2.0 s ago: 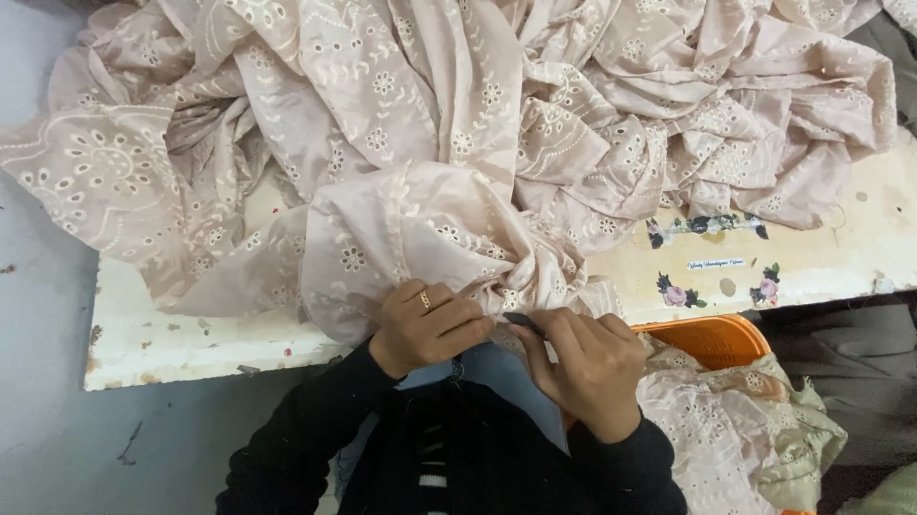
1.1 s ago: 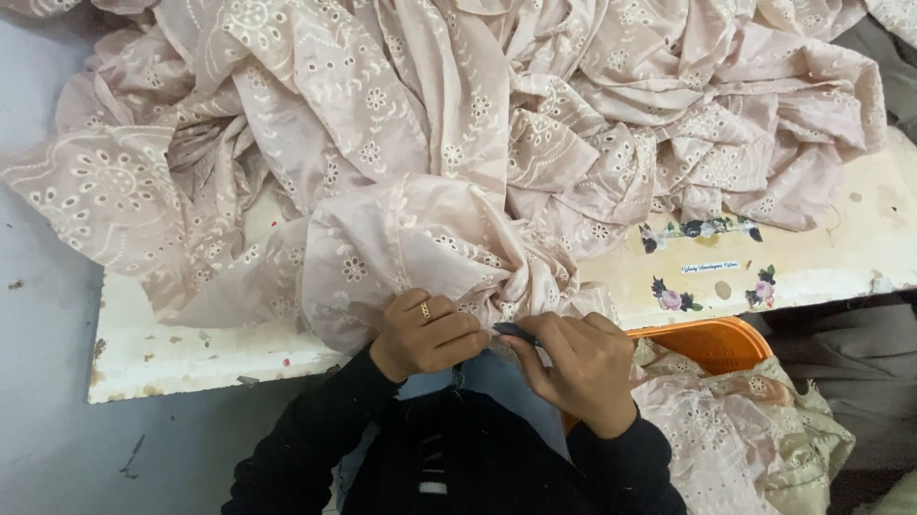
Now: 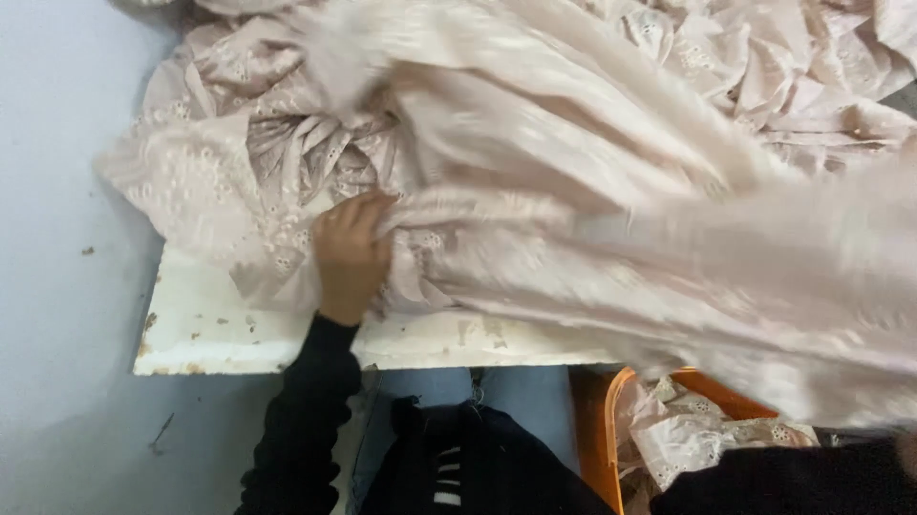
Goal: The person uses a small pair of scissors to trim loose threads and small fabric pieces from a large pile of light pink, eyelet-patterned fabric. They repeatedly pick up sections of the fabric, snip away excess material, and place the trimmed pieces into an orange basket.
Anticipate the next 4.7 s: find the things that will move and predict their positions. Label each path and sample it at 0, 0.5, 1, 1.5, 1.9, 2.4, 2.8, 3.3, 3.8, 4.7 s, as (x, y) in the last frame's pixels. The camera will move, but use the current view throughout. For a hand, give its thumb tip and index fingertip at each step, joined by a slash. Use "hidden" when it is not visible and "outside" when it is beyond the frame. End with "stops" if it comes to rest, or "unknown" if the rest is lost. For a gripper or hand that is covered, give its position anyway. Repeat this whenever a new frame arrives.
small black and teal thread snips: (623, 299) (587, 265) (557, 238) (738, 240) (669, 277) (582, 315) (525, 314) (518, 309) (543, 329) (553, 315)
light pink eyelet garment: (573, 222) (598, 189) (582, 198) (586, 206) (576, 214) (572, 221) (581, 225) (579, 219) stops
left hand: (391, 226)/(397, 201) (384, 168)/(407, 172) (434, 234)/(405, 260) (401, 197)/(433, 178) (443, 277)/(432, 259) (501, 283)/(489, 281) (503, 281)/(493, 273) (496, 283)/(489, 265) (485, 301)/(479, 271) (495, 292)/(487, 259)
right hand: (824, 293)/(843, 259) (904, 214)/outside (549, 244)/(553, 193) (709, 221)/(707, 212) (637, 268)/(673, 244) (552, 316)/(573, 296) (515, 320)/(526, 307) (512, 317)/(521, 300) (513, 318)/(524, 298) (521, 316)/(545, 297)

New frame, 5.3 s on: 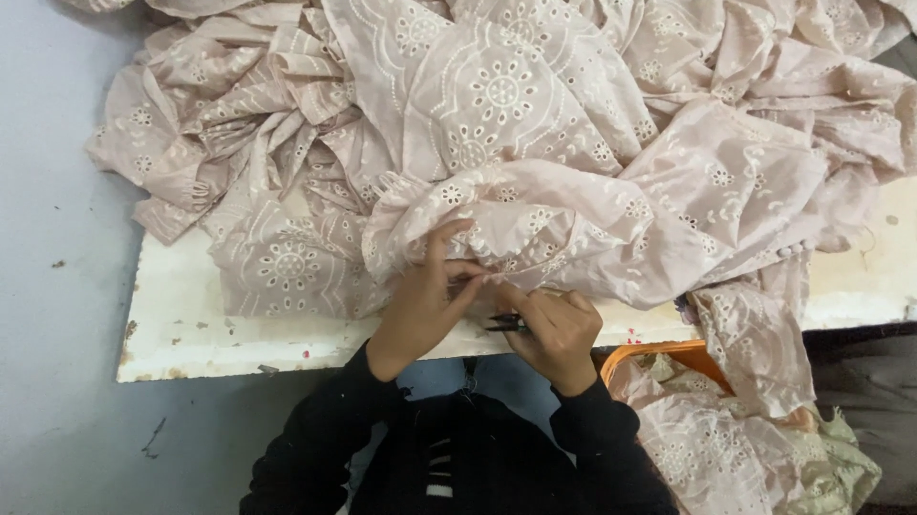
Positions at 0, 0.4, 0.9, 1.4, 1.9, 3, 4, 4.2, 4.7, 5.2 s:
small black and teal thread snips: (510, 323) (560, 345) (524, 308) (530, 306) (629, 289) (629, 314) (531, 328) (544, 329) (556, 335) (516, 319)
light pink eyelet garment: (545, 203) (545, 206) (542, 205) (539, 205) (548, 213) (551, 227) (539, 230) stops
left hand: (484, 278)/(467, 216) (475, 280)/(454, 210) (472, 290)/(448, 219) (477, 297)/(457, 223) (464, 331)/(432, 266) (452, 366)/(458, 348) (492, 330)/(452, 249) (495, 322)/(456, 251) (487, 316)/(443, 234) (493, 332)/(450, 242)
right hand: (506, 298)/(503, 298) (511, 344)/(514, 345) (516, 307)/(521, 294) (510, 303)/(520, 288) (590, 263)/(591, 272) (583, 277)/(584, 276) (500, 318)/(500, 313) (506, 313)/(504, 304) (536, 334)/(549, 318) (522, 310)/(517, 311)

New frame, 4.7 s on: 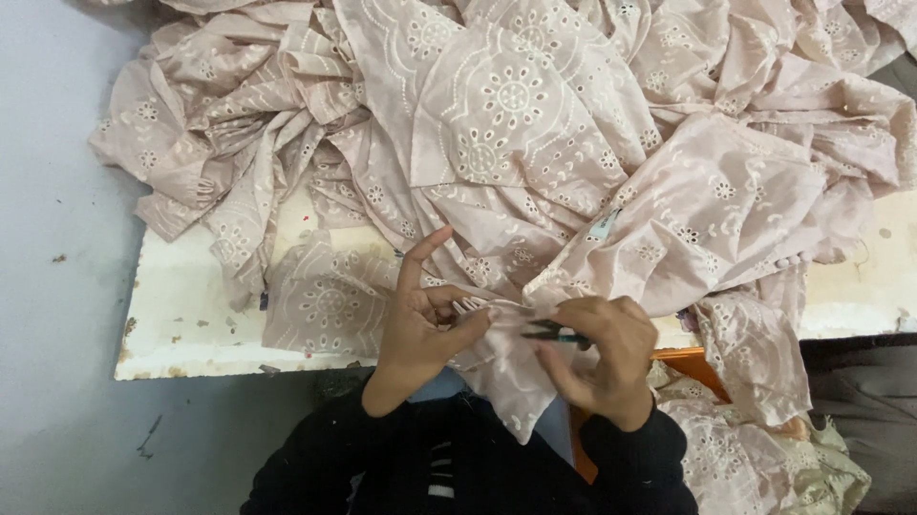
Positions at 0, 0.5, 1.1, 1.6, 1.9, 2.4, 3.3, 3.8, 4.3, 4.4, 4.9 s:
small black and teal thread snips: (562, 335) (523, 318) (602, 378) (548, 337) (546, 338) (546, 337) (675, 236) (896, 177) (668, 230) (664, 249) (684, 285)
light pink eyelet garment: (547, 232) (546, 233) (547, 232) (546, 235) (549, 235) (547, 235) (559, 246) (561, 225) (507, 237) (515, 239) (529, 240)
left hand: (494, 315)/(451, 233) (500, 331)/(458, 241) (502, 333)/(496, 317) (509, 341)/(503, 343) (510, 342)/(502, 346) (516, 342)/(506, 345) (478, 363)/(460, 360) (270, 356)/(275, 347) (171, 163)/(147, 133) (359, 188)/(340, 139) (565, 250)/(553, 242)
right hand: (542, 333)/(555, 318) (529, 309)/(525, 310) (555, 378)/(562, 366) (531, 336)/(561, 330) (530, 338)/(558, 332) (530, 336)/(559, 328) (631, 214)/(643, 210) (908, 119)/(889, 144) (645, 213)/(651, 207) (631, 218)/(643, 210) (636, 258)/(679, 248)

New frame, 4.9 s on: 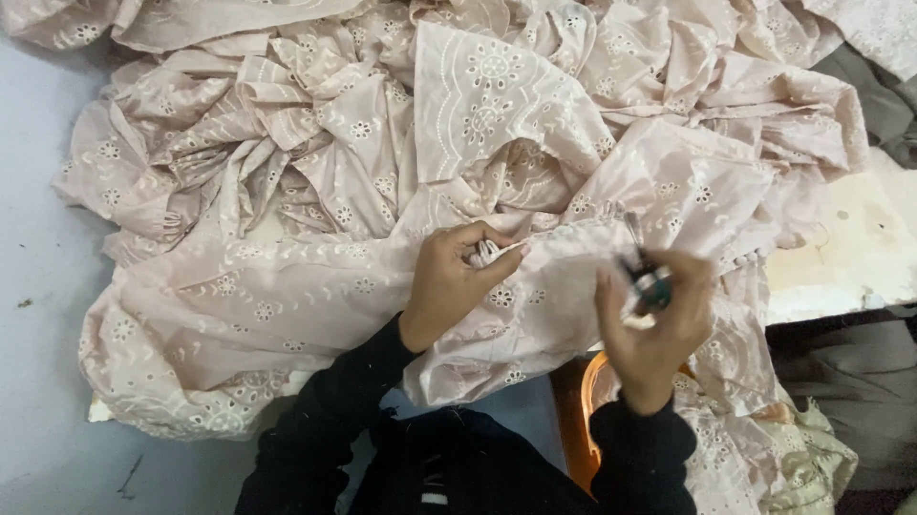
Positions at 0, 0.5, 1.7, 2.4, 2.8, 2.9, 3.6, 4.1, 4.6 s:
small black and teal thread snips: (648, 283) (553, 281) (602, 317) (549, 290) (692, 233) (709, 230) (557, 257) (587, 245) (504, 292)
left hand: (530, 258)/(519, 250) (527, 271)/(517, 266) (529, 274)/(516, 269) (524, 289)/(513, 272) (346, 243)/(330, 243) (299, 246)/(283, 248) (426, 293)/(422, 277) (339, 255)/(321, 244) (452, 287)/(440, 277)
right hand: (601, 260)/(640, 248) (534, 276)/(548, 270) (561, 287)/(559, 288) (535, 292)/(542, 265) (671, 201)/(684, 209) (691, 198)/(707, 208) (535, 269)/(534, 188) (561, 236)/(563, 232) (472, 296)/(485, 262)

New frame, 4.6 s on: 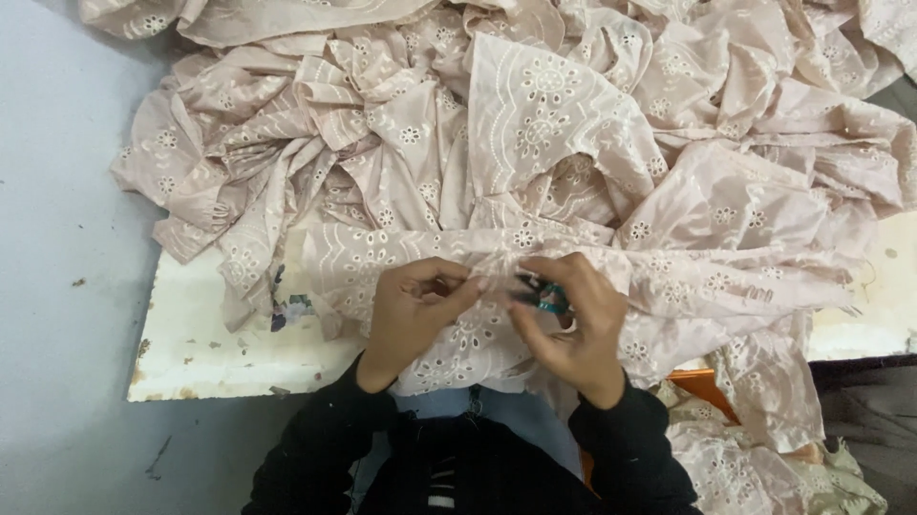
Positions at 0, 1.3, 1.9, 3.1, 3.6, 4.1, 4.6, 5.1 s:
small black and teal thread snips: (542, 295) (506, 284) (507, 287) (545, 289) (728, 65) (591, 290) (524, 310) (533, 310)
light pink eyelet garment: (552, 250) (549, 243) (550, 245) (551, 247) (574, 238) (558, 239) stops
left hand: (491, 285)/(479, 274) (491, 295)/(483, 290) (495, 301)/(484, 294) (493, 301)/(479, 292) (474, 379)/(474, 381) (484, 303)/(490, 252) (492, 313)/(511, 261) (493, 310)/(512, 250)
right hand: (508, 296)/(524, 263) (510, 277)/(509, 275) (510, 281)/(510, 280) (523, 287)/(511, 277) (700, 23)/(701, 42) (549, 303)/(546, 276) (506, 315)/(518, 304) (511, 317)/(523, 302)

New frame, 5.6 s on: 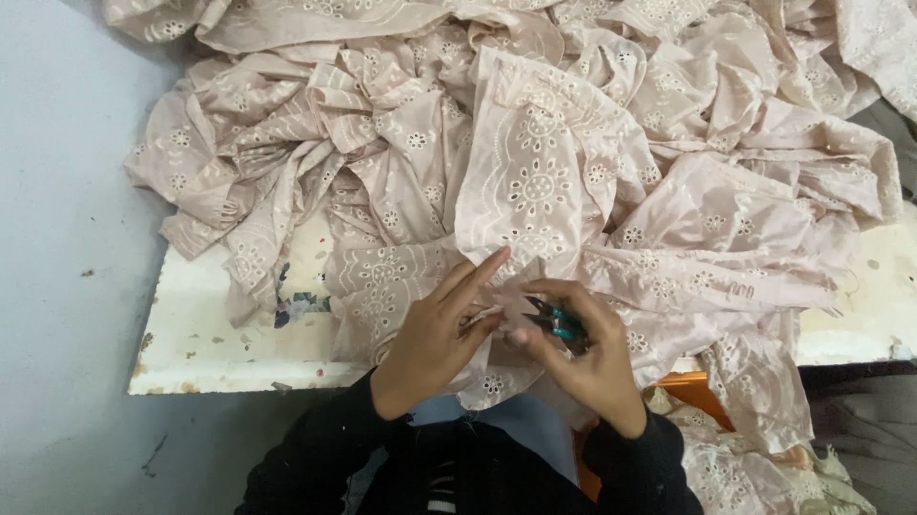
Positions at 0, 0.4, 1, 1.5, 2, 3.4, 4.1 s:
small black and teal thread snips: (556, 322) (540, 330) (549, 314) (538, 312) (544, 325) (533, 314) (669, 334)
light pink eyelet garment: (562, 250) (567, 256) (571, 256) (572, 257) (565, 256) (561, 256) (511, 254)
left hand: (503, 315)/(506, 251) (507, 318)/(516, 260) (516, 368)/(517, 261) (505, 357)/(519, 268) (502, 305)/(514, 266) (513, 314)/(522, 275) (166, 131)/(104, 92)
right hand: (515, 334)/(525, 298) (519, 326)/(537, 330) (525, 315)/(546, 303) (520, 318)/(539, 303) (525, 326)/(546, 302) (524, 315)/(530, 301) (639, 309)/(663, 305)

